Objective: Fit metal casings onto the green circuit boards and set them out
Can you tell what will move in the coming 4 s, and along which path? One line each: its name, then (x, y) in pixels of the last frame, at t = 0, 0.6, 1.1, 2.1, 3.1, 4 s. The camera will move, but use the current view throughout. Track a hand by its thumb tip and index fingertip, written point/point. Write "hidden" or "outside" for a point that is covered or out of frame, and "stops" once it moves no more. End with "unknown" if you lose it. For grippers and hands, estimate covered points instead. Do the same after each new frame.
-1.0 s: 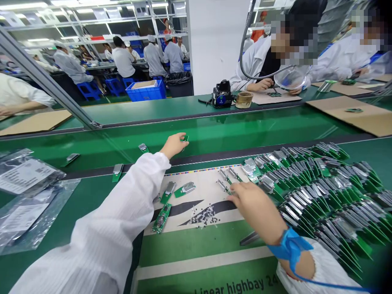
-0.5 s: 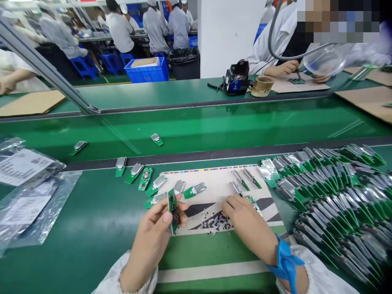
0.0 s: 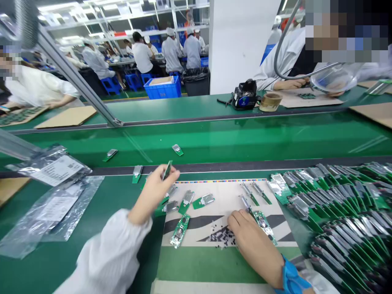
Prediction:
green circuit board with metal casing: (167, 171) (178, 141) (186, 204) outside outside (203, 235)
green circuit board with metal casing: (178, 150) (185, 150) (204, 232) outside outside (285, 256)
left hand: (181, 170)/(177, 171) (186, 141)/(184, 140) (205, 219)/(201, 207) outside outside (230, 246)/(217, 238)
right hand: (241, 225)/(231, 229) (244, 221)/(235, 230) (253, 248)/(248, 253) outside outside (286, 252)/(287, 242)

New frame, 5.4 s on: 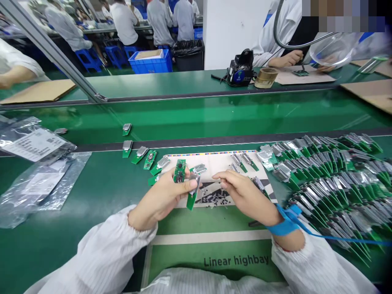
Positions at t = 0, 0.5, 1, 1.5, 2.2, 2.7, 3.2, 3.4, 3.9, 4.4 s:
green circuit board with metal casing: (179, 171) (194, 210) (196, 222) (196, 223) (199, 224) (200, 227) (202, 231) (204, 230) (200, 135) (200, 115)
green circuit board with metal casing: (194, 192) (222, 224) (220, 228) (219, 230) (218, 226) (220, 224) (225, 224) (229, 221) (281, 179) hidden
green circuit board with metal casing: (126, 128) (126, 128) (126, 128) (126, 128) (126, 128) (126, 128) (126, 128) (126, 128) (126, 128) (204, 123)
left hand: (202, 181)/(190, 176) (227, 229)/(203, 218) (233, 242)/(210, 222) (233, 239)/(211, 222) (231, 233)/(214, 225) (226, 230)/(216, 223) (228, 232)/(216, 229) (230, 230)/(218, 225) (209, 146)/(205, 141) (205, 120)/(201, 117)
right hand: (222, 181)/(213, 183) (247, 212)/(243, 215) (239, 226)/(233, 235) (241, 235)/(234, 233) (238, 223)/(244, 240) (237, 222)/(241, 236) (239, 223)/(253, 221) (240, 216)/(250, 214) (268, 174)/(273, 181) (246, 182)/(251, 185)

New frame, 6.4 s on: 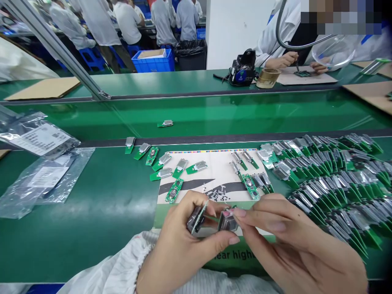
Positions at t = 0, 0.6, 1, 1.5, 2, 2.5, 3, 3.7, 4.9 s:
green circuit board with metal casing: (197, 218) (196, 220) (196, 220) (198, 221) (200, 224) (203, 228) (211, 218) (229, 116) (156, 198)
green circuit board with metal casing: (228, 221) (224, 219) (224, 217) (225, 217) (226, 218) (228, 219) (239, 208) (272, 169) (277, 186)
green circuit board with metal casing: (166, 123) (166, 123) (166, 123) (166, 123) (166, 123) (166, 123) (166, 123) (229, 118) (169, 212)
left hand: (235, 233)/(210, 220) (235, 234)/(212, 221) (236, 233)/(211, 220) (235, 237)/(209, 225) (236, 235)/(212, 226) (235, 236)/(216, 231) (235, 225)/(225, 219) (233, 118)/(231, 115) (177, 206)/(172, 196)
right hand: (250, 219)/(242, 227) (252, 224)/(228, 229) (252, 222)/(225, 229) (247, 220)/(254, 231) (245, 220)/(241, 226) (247, 225)/(271, 208) (236, 217)/(241, 196) (265, 172)/(266, 178) (202, 187)/(205, 187)

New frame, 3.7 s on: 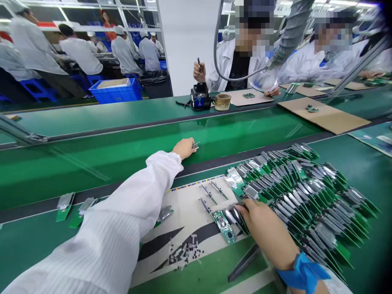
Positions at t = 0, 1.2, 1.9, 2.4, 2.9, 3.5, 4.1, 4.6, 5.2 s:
green circuit board with metal casing: (195, 144) outside outside outside outside outside outside outside outside
green circuit board with metal casing: (243, 204) (252, 224) stops
green circuit board with metal casing: (195, 148) outside outside outside outside hidden hidden outside outside
left hand: (199, 146)/(197, 143) outside outside/(124, 280) outside outside outside outside outside outside
right hand: (239, 205)/(241, 211) (174, 244)/(177, 242) (178, 241)/(173, 248) outside/(181, 280) outside outside unknown

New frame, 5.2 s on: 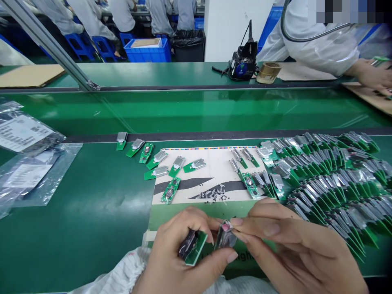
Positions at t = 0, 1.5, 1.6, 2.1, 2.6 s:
green circuit board with metal casing: (192, 247) (201, 211) (193, 203) (190, 210) (193, 209)
green circuit board with metal casing: (225, 236) (262, 221) (270, 210) stops
left hand: (228, 248)/(205, 259) (225, 219)/(215, 214) (211, 206)/(205, 208) (189, 202)/(200, 200) (199, 216)/(190, 206)
right hand: (245, 230)/(245, 237) (264, 222)/(260, 217) (267, 211)/(267, 208) (225, 199)/(224, 202) (230, 200)/(225, 206)

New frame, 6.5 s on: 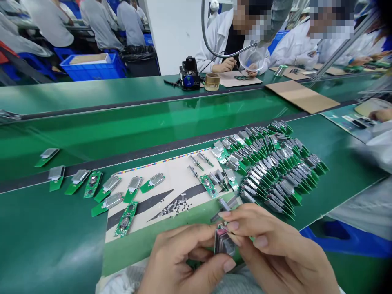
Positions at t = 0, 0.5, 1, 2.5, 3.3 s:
green circuit board with metal casing: (224, 241) (223, 242) (219, 240) (222, 215) hidden
green circuit board with metal casing: (47, 156) (47, 156) (47, 156) (47, 156) (118, 138)
left hand: (230, 260)/(236, 249) (225, 258)/(234, 233) (223, 254)/(229, 233) (120, 157)/(111, 158) (136, 138)/(132, 137)
right hand: (244, 233)/(255, 262) (241, 232)/(258, 268) (239, 236)/(251, 238) (219, 212)/(221, 217) (199, 202)/(194, 207)

